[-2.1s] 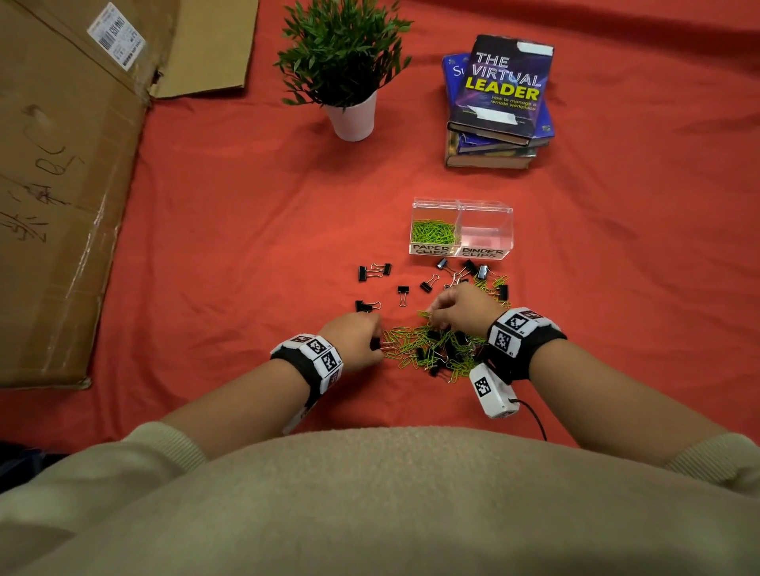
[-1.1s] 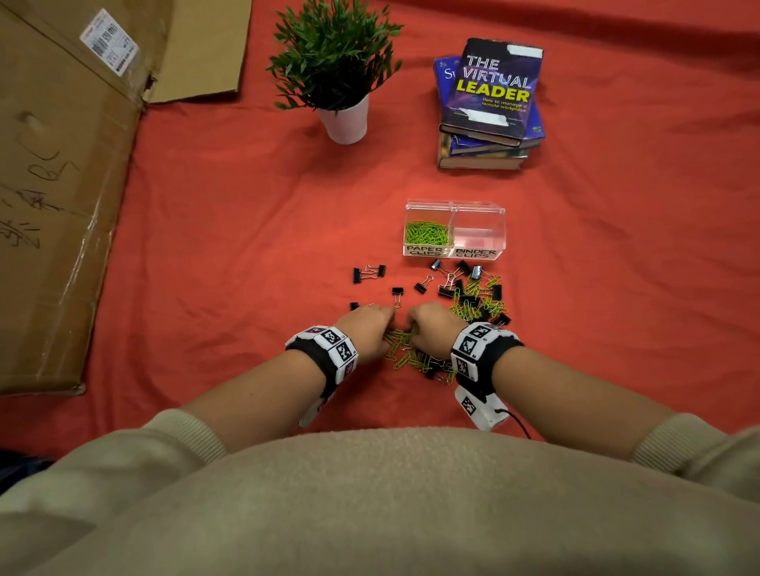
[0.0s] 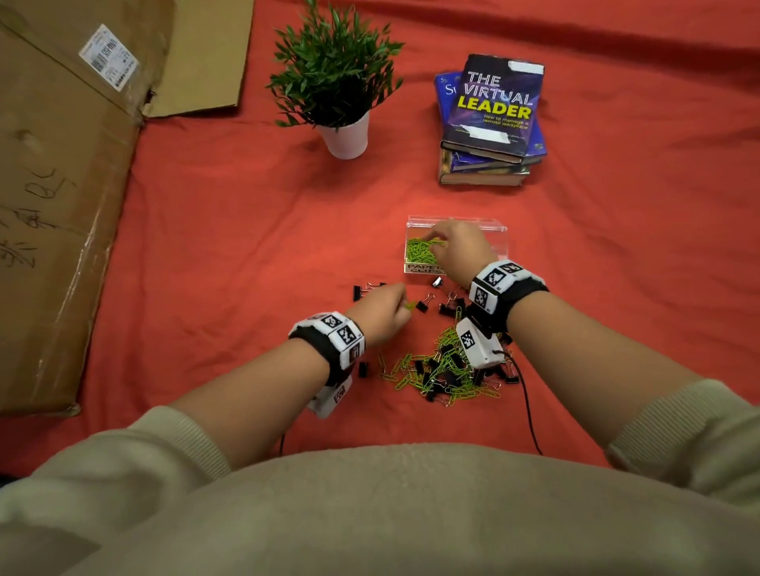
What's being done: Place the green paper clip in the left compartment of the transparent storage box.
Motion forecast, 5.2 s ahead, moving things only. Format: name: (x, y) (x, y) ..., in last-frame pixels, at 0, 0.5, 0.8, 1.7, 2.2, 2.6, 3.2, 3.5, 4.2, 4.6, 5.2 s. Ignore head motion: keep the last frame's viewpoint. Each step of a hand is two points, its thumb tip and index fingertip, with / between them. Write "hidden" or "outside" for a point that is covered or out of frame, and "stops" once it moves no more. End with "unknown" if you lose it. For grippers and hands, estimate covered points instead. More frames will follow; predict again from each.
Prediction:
bunch of green paper clips: hidden hidden hidden hidden hidden hidden hidden hidden (450, 336) (435, 360) hidden
bunch of green paper clips: hidden hidden hidden hidden hidden hidden hidden hidden (401, 359) (401, 340) (403, 356)
left hand: (407, 307)/(403, 307) (419, 245)/(427, 239) (404, 309)/(406, 303) (387, 378)/(385, 349) (383, 364)/(393, 354) (384, 355)/(393, 346) (380, 334)/(388, 350) (403, 378)/(392, 360) (400, 362)/(399, 361) (393, 333)/(407, 341) (416, 377)/(413, 360)
right hand: (435, 245)/(425, 240) (424, 374)/(428, 357) (440, 342)/(438, 333) (420, 356)/(411, 351) (426, 340)/(421, 341) (421, 347)/(417, 346) (418, 354)/(410, 347) (419, 356)/(415, 349) (439, 324)/(435, 335) (445, 361)/(438, 366) (438, 373)/(427, 365)

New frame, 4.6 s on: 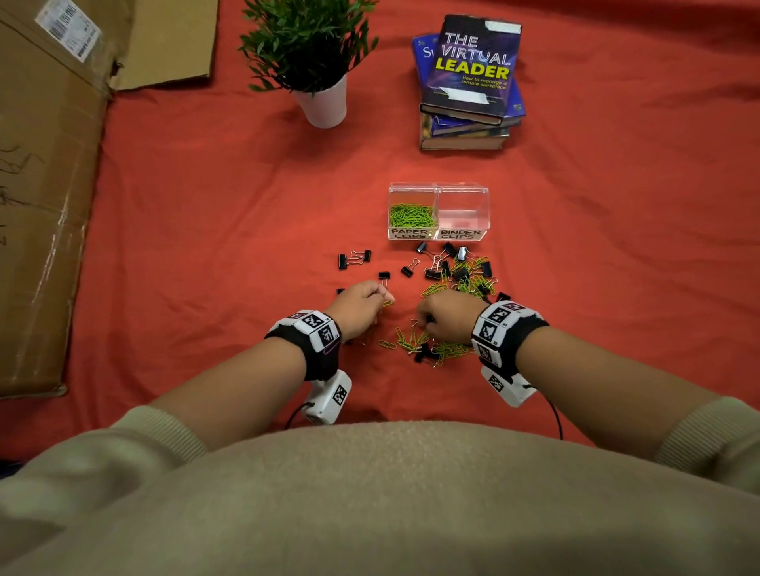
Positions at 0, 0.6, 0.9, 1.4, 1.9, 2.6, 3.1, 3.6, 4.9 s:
bunch of green paper clips: (387, 303) (390, 319) (392, 327) (394, 339) (390, 330) hidden hidden hidden hidden
left hand: (380, 296)/(393, 303) (404, 339)/(400, 323) (393, 339)/(389, 329) (387, 334)/(385, 323) (387, 332)/(387, 328) (372, 309)/(370, 314) (362, 319)/(363, 323) (374, 285)/(386, 285) (426, 328)/(426, 307)
right hand: (431, 322)/(425, 328) (425, 333)/(414, 327) (425, 336)/(420, 331) (427, 335)/(426, 325) (426, 326)/(418, 323) (403, 314)/(399, 324) (377, 344)/(381, 342) (373, 351)/(380, 339) (485, 321)/(474, 313)

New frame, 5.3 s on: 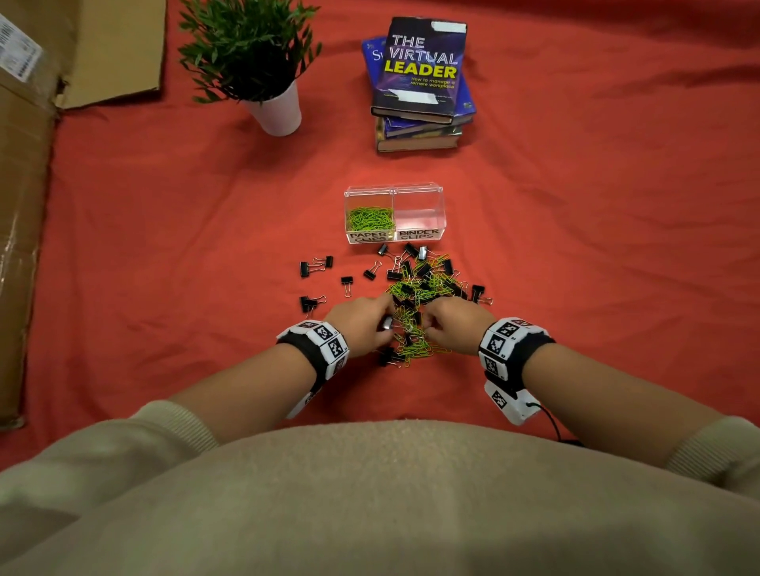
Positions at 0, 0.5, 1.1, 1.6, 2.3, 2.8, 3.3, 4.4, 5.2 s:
left hand: (392, 326)/(391, 309) (396, 334)/(399, 327) (379, 313)/(377, 316) (348, 272)/(348, 281) (387, 246)/(390, 243) (351, 260)/(364, 248) (383, 303)/(381, 292) (393, 301)/(396, 293) (382, 299)/(383, 297)
right hand: (429, 331)/(430, 333) (418, 347)/(423, 332) (403, 273)/(414, 278) (368, 215)/(367, 213) (437, 296)/(425, 297) (431, 304)/(425, 302) (410, 314)/(402, 303) (429, 293)/(426, 301) (413, 324)/(413, 320)

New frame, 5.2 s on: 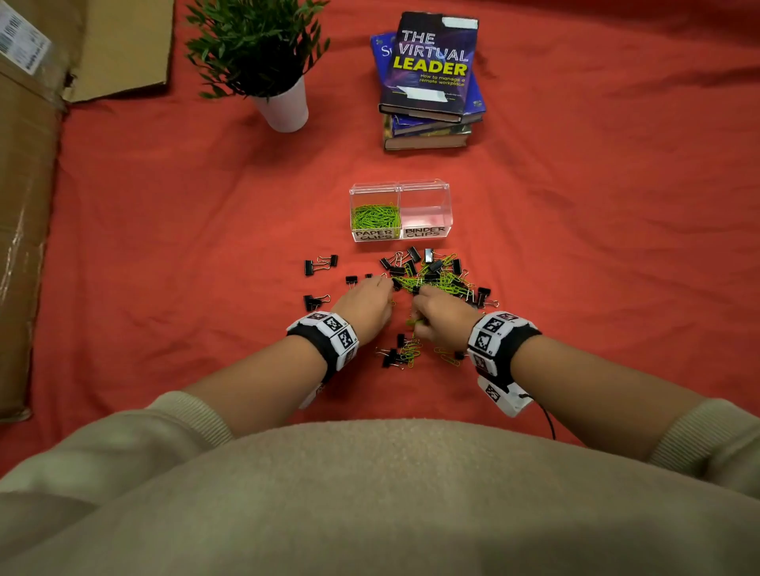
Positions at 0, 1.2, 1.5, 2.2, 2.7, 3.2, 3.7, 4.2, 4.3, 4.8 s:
bunch of green paper clips: hidden (422, 323) (434, 321) (464, 316) (457, 298) (449, 279) (441, 260) hidden hidden hidden
bunch of green paper clips: hidden hidden hidden (410, 352) (413, 348) (412, 343) (379, 296) (354, 258) (354, 236) hidden
left hand: (386, 300)/(387, 297) (383, 304)/(381, 302) (376, 293)/(380, 290) (383, 332)/(390, 323) (417, 352)/(414, 332) (411, 347)/(404, 329) (383, 300)/(378, 307) (356, 259)/(353, 262) (354, 236)/(351, 238) (376, 197)/(380, 192)
right hand: (418, 325)/(417, 321) (422, 329)/(417, 326) (425, 333)/(419, 334) (454, 308)/(449, 320) (443, 358)/(443, 340) (446, 358)/(455, 357) (421, 254)/(426, 262) (373, 206)/(369, 209) (373, 207)/(365, 206) (423, 210)/(413, 212)

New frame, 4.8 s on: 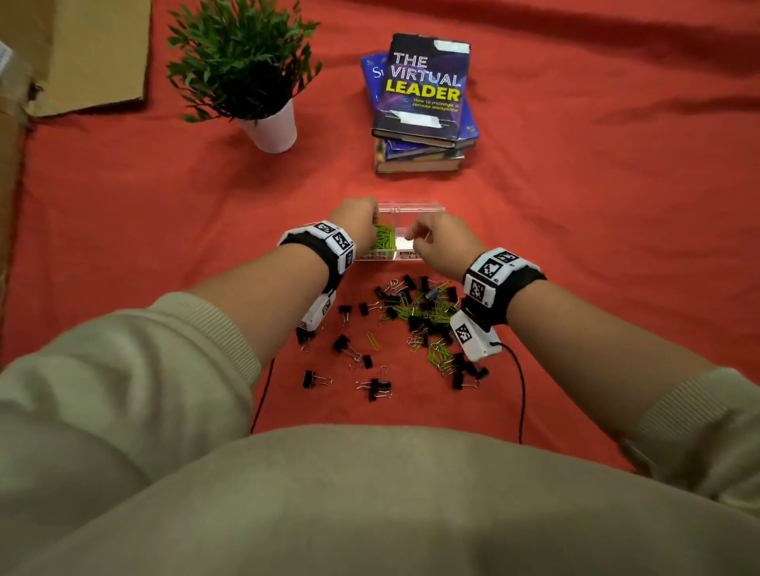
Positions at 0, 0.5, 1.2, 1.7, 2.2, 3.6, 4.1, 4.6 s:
left hand: (371, 226)/(375, 220) (370, 335)/(377, 331) (363, 326)/(370, 320) (409, 341)/(412, 331) (420, 343)/(417, 329) (418, 339)/(415, 336) (422, 331)/(432, 353) (442, 342)/(439, 341)
right hand: (420, 241)/(410, 243) (419, 344)/(414, 339) (402, 316)/(398, 311) (446, 353)/(451, 345) (467, 334)/(472, 336) (460, 349)/(450, 337) (460, 338)/(459, 343) (496, 311)/(480, 300)

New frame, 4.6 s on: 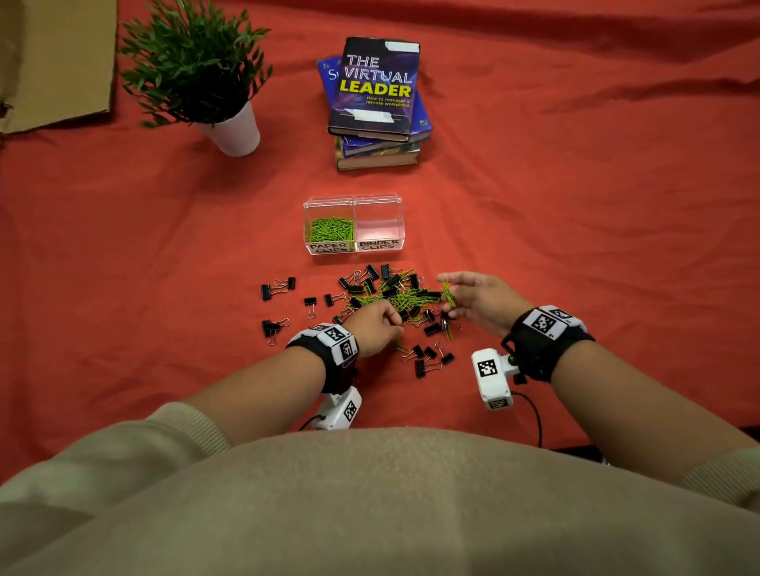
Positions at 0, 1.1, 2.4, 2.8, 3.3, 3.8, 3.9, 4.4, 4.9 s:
bunch of green paper clips: (448, 293) (440, 300) (428, 295) hidden hidden hidden hidden hidden hidden
left hand: (403, 327)/(399, 325) (391, 342)/(390, 328) (368, 305)/(360, 311) (358, 292)/(359, 296) (351, 304)/(353, 292) (327, 282)/(325, 293) (317, 274)/(314, 282) (324, 216)/(332, 215) (350, 282)/(353, 273)
right hand: (451, 293)/(436, 284) (427, 289)/(427, 292) (413, 281)/(411, 289) (416, 311)/(415, 304) (406, 301)/(412, 308) (343, 220)/(327, 218) (338, 222)/(322, 219) (395, 283)/(387, 283) (387, 276)/(387, 253)

